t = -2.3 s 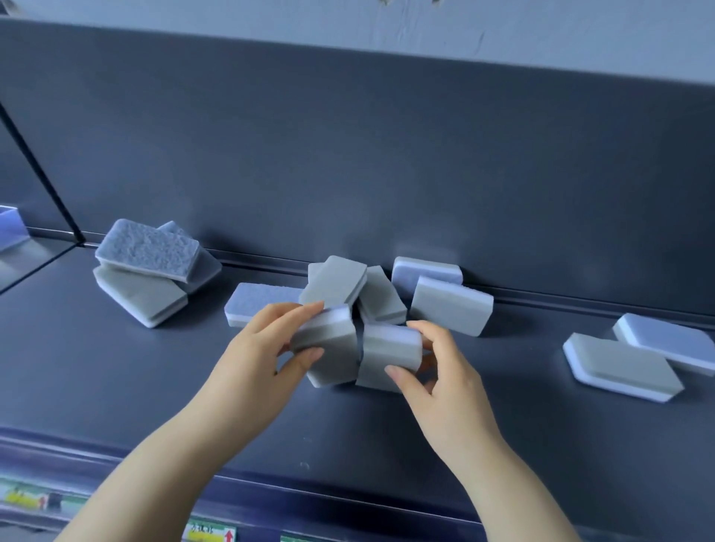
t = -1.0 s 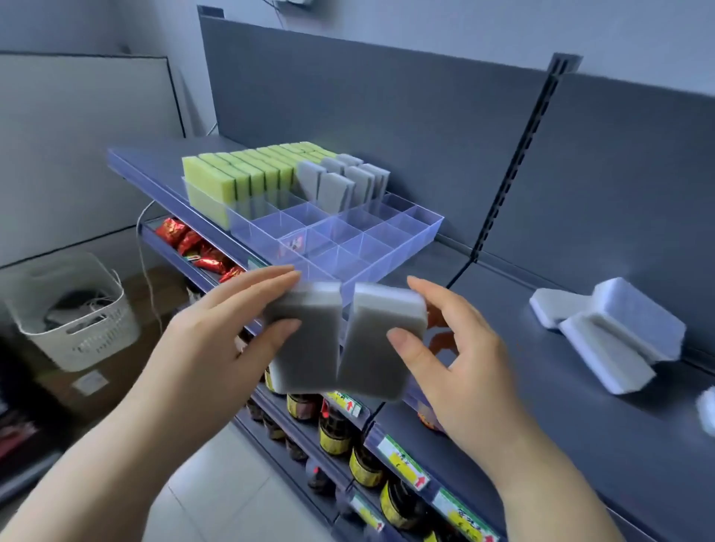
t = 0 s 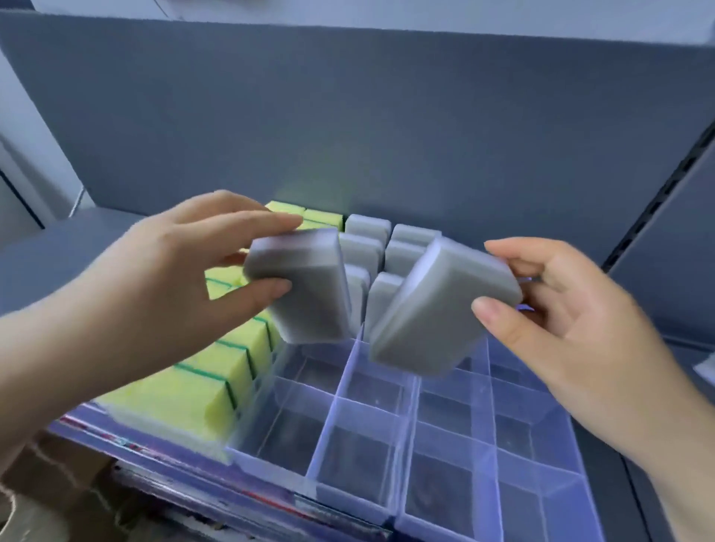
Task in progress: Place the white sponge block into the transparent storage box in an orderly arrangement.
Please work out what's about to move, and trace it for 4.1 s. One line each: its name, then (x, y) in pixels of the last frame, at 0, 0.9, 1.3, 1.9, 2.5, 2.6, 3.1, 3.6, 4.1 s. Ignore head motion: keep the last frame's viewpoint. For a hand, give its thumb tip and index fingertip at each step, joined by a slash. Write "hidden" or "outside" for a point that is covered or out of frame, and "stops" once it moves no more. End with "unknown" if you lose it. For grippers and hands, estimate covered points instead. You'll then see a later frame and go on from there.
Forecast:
white-grey sponge block: (304, 286) (304, 338) (310, 340) (311, 343) (309, 342) (308, 342) (315, 346) stops
white-grey sponge block: (441, 307) (389, 337) (389, 339) (383, 364) (379, 361) stops
left hand: (286, 280)/(311, 218) (292, 340)/(319, 310) (295, 338)/(317, 313) (296, 350)/(321, 318) (294, 345)/(324, 312) (294, 342)/(324, 310) (294, 342)/(324, 308) (312, 346)/(332, 313) outside
right hand: (484, 312)/(479, 252) (395, 343)/(404, 298) (398, 345)/(401, 297) (381, 367)/(384, 324) (373, 361)/(373, 306) (376, 360)/(370, 309) (374, 359)/(368, 305) (407, 395)/(396, 333) outside

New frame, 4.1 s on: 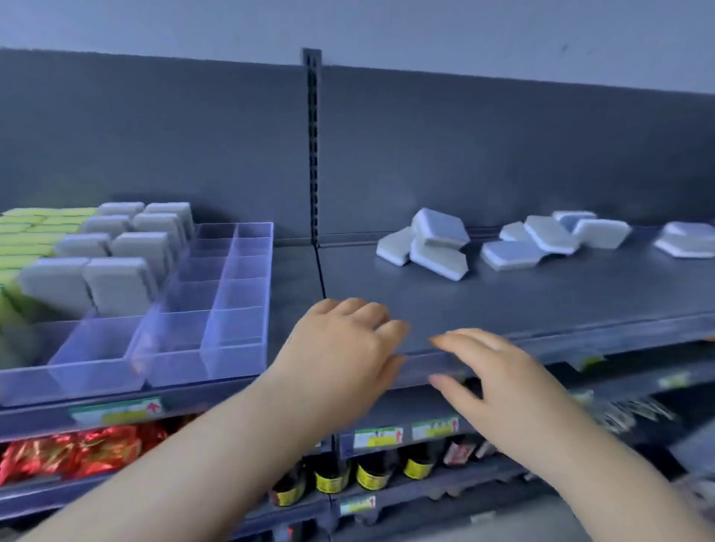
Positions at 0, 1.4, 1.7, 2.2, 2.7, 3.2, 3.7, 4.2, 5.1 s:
white-grey sponge block: (551, 234) (551, 234) (551, 234) (553, 224) (594, 229) (632, 237) (666, 249) (616, 461) (34, 405)
white-grey sponge block: (601, 232) (601, 232) (592, 232) (618, 237) (625, 241) (642, 245) (652, 255) (581, 414) (185, 329)
left hand: (395, 354)/(390, 336) (655, 265)/(633, 265) (644, 262)/(619, 264) (571, 244)/(555, 225) (597, 245)/(586, 204) (642, 240)/(628, 222) (694, 247)/(652, 232) (655, 468)/(606, 428) (18, 408)/outside
right hand: (427, 368)/(419, 323) (683, 250)/(666, 238) (618, 225)/(606, 210) (646, 234)/(641, 220) (641, 240)/(643, 210) (662, 249)/(679, 225) (683, 256)/(680, 225) (628, 432)/(636, 394) (183, 335)/(166, 284)

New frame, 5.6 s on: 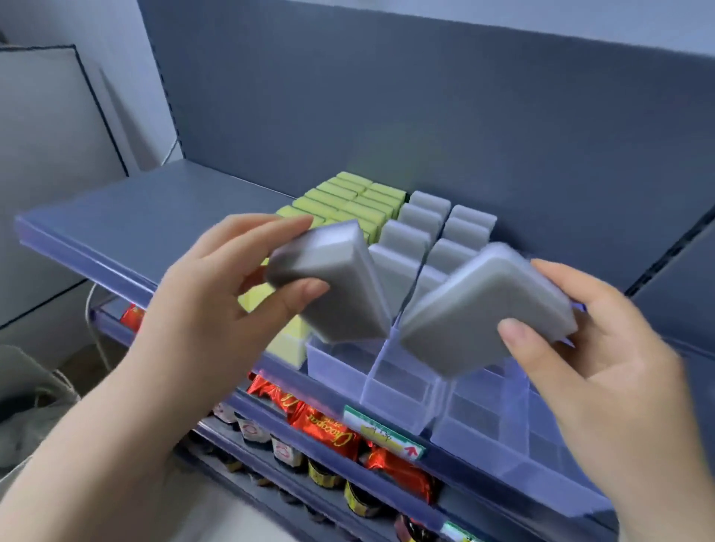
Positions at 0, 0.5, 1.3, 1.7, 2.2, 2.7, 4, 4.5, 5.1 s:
white-grey sponge block: (332, 282) (314, 230) (331, 268) (337, 282) (342, 303) (344, 306) hidden hidden hidden
white-grey sponge block: (486, 312) (440, 305) (427, 307) (421, 313) (421, 324) (416, 327) hidden (433, 365) hidden
left hand: (332, 286)/(319, 223) (322, 235)/(348, 193) (339, 276)/(366, 245) (345, 296)/(371, 268) (349, 312)/(369, 297) (349, 316)/(366, 297) (449, 319)/(459, 309) outside outside
right hand: (509, 339)/(522, 271) (445, 324)/(501, 268) (435, 320)/(460, 256) (425, 330)/(449, 267) (428, 342)/(444, 277) (419, 338)/(432, 282) (469, 380)/(506, 336) outside unknown

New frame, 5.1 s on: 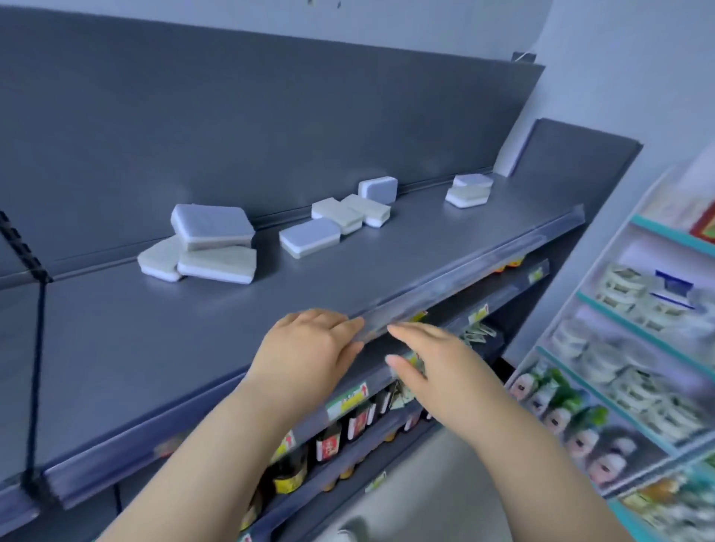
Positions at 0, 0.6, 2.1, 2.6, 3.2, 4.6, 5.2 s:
white-grey sponge block: (336, 215) (336, 215) (369, 229) (372, 224) (385, 210) outside outside
white-grey sponge block: (366, 209) (366, 209) (399, 215) (414, 212) (418, 206) outside outside
left hand: (355, 344)/(351, 339) (383, 218)/(376, 207) (382, 222)/(354, 203) (384, 227)/(355, 194) (390, 218)/(399, 191) outside unknown
right hand: (387, 351)/(383, 316) (416, 222)/(410, 212) (412, 219)/(407, 199) (427, 208)/(417, 193) (425, 211)/(434, 183) outside outside

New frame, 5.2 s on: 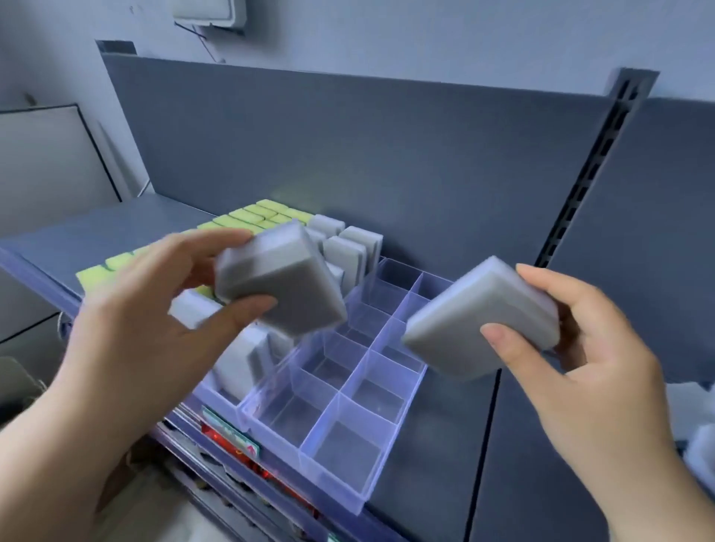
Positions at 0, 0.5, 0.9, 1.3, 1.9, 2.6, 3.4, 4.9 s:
white-grey sponge block: (281, 279) (291, 188) (350, 182) (392, 230) (394, 255) stops
white-grey sponge block: (480, 318) (390, 241) (433, 221) (454, 238) (448, 258) (442, 261) (434, 275) (433, 277)
left hand: (269, 306)/(250, 229) (288, 197)/(295, 152) (349, 187)/(354, 151) (388, 228)/(399, 203) (394, 250)/(402, 230) (396, 258)/(408, 233) (391, 258)/(409, 238) (398, 247)/(417, 233)
right hand: (501, 334)/(515, 269) (396, 250)/(423, 199) (438, 220)/(464, 172) (461, 238)/(477, 208) (455, 252)/(463, 225) (445, 252)/(454, 225) (432, 275)/(441, 251) (427, 264)/(438, 231)

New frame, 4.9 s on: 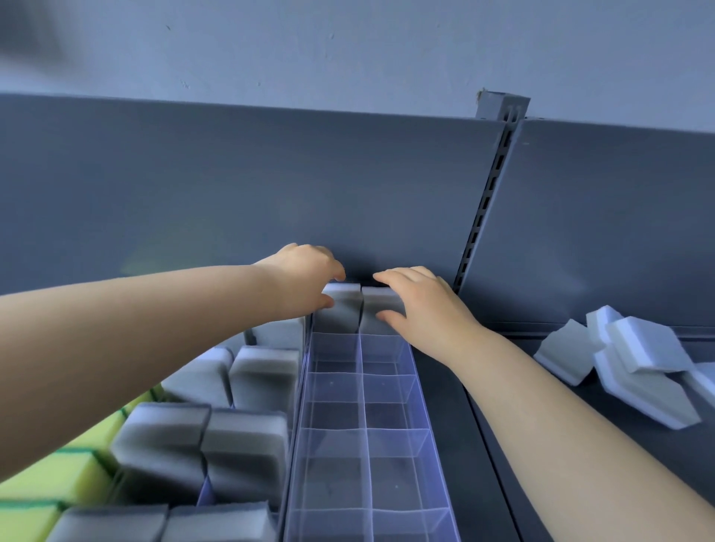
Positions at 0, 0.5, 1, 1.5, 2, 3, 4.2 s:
left hand: (336, 293)/(346, 270) (268, 328)/(293, 315) outside/(176, 483) outside/(177, 510) outside/(173, 513) outside (674, 457)/(684, 423)
right hand: (378, 304)/(374, 265) (280, 353)/(268, 321) outside/(162, 488) outside/(182, 487) outside/(173, 469) outside outside

